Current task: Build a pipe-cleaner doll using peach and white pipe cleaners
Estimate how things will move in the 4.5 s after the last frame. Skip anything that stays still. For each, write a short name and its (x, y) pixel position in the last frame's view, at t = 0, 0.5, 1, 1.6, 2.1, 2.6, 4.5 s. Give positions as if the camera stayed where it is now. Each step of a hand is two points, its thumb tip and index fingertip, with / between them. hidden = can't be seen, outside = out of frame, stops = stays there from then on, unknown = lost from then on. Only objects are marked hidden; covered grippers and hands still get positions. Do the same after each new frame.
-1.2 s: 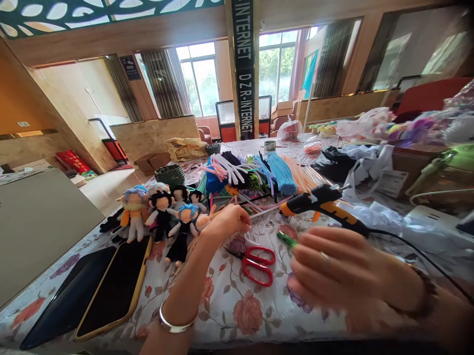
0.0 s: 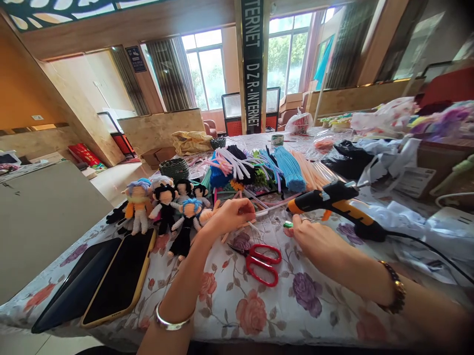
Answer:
green lighter: (289, 225) (282, 216) (284, 216) (285, 214) (285, 211) (294, 206) hidden
short white pipe cleaner: (260, 213) (257, 200) (258, 198) (260, 202) (262, 207) (266, 200) (260, 203)
left hand: (256, 216)/(254, 218) (254, 203)/(253, 202) (256, 199)/(253, 196) (258, 200)/(255, 196) (265, 212)/(262, 201) (257, 192)/(258, 195) (253, 193)/(254, 198)
right hand: (306, 237)/(288, 226) (274, 204)/(284, 218) (273, 201)/(280, 222) (275, 209)/(275, 214) (271, 213)/(282, 224) (278, 205)/(278, 209) unknown

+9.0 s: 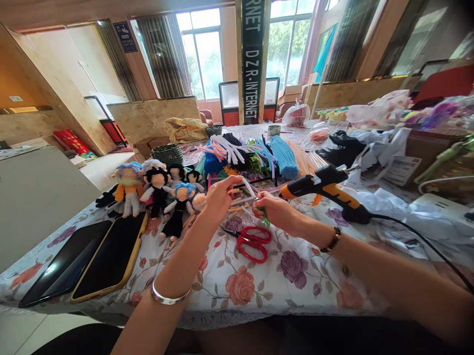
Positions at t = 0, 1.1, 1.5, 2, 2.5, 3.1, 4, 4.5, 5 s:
red-handled scissors: (249, 241) (249, 241) (249, 241) (249, 241) (249, 241) (246, 243) (261, 208) (265, 210) (264, 211)
green lighter: (264, 215) (264, 215) (264, 215) (263, 213) (268, 204) hidden hidden hidden hidden
short white pipe cleaner: (249, 186) (249, 187) (249, 187) (249, 187) (241, 186) (236, 187) (233, 182) (238, 185) (239, 188)
left hand: (240, 178)/(239, 180) (241, 179)/(238, 181) (242, 179)/(239, 182) (239, 179)/(238, 182) (234, 177)/(232, 180) (233, 180)/(230, 181) (227, 170)/(228, 176) (231, 172)/(233, 176) (232, 175)/(235, 179)
right hand: (256, 205)/(261, 199) (257, 204)/(262, 200) (257, 204)/(262, 200) (258, 200)/(264, 200) (260, 206)/(268, 196) (256, 226)/(256, 230) (252, 205)/(257, 210) (253, 209)/(260, 212) (253, 213)/(259, 217)

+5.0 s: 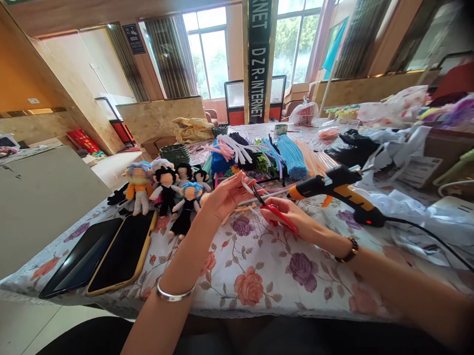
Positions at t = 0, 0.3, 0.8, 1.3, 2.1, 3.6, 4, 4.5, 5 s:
right hand: (262, 213)/(267, 217) (262, 213)/(267, 216) (262, 214)/(269, 218) (261, 217)/(271, 218) (261, 219)/(273, 218) stops

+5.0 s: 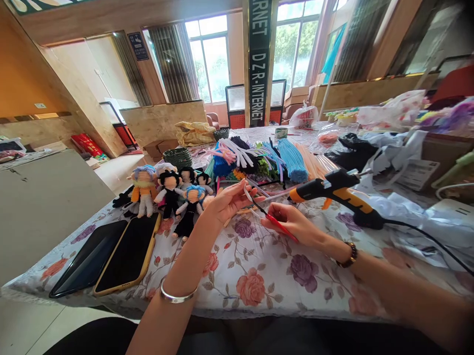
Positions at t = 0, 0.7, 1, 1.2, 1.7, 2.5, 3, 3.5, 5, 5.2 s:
red-handled scissors: (273, 219) (277, 217) (274, 222) (274, 222) (273, 223) (281, 209) (278, 216) stops
short white pipe cleaner: (247, 194) (248, 193) (247, 195) (247, 196) (248, 196) (265, 196) (264, 203) (265, 210) stops
left hand: (245, 182)/(248, 187) (244, 183)/(249, 186) (244, 183)/(248, 187) (245, 184)/(249, 187) (245, 183)/(249, 187) (265, 187)/(261, 193) (260, 203)/(259, 204) unknown
right hand: (261, 224)/(274, 222) (265, 220)/(275, 221) (262, 228)/(275, 225) (261, 228)/(275, 224) (261, 227)/(274, 225) (265, 210)/(276, 202) (263, 219)/(275, 208) (264, 215)/(276, 208) stops

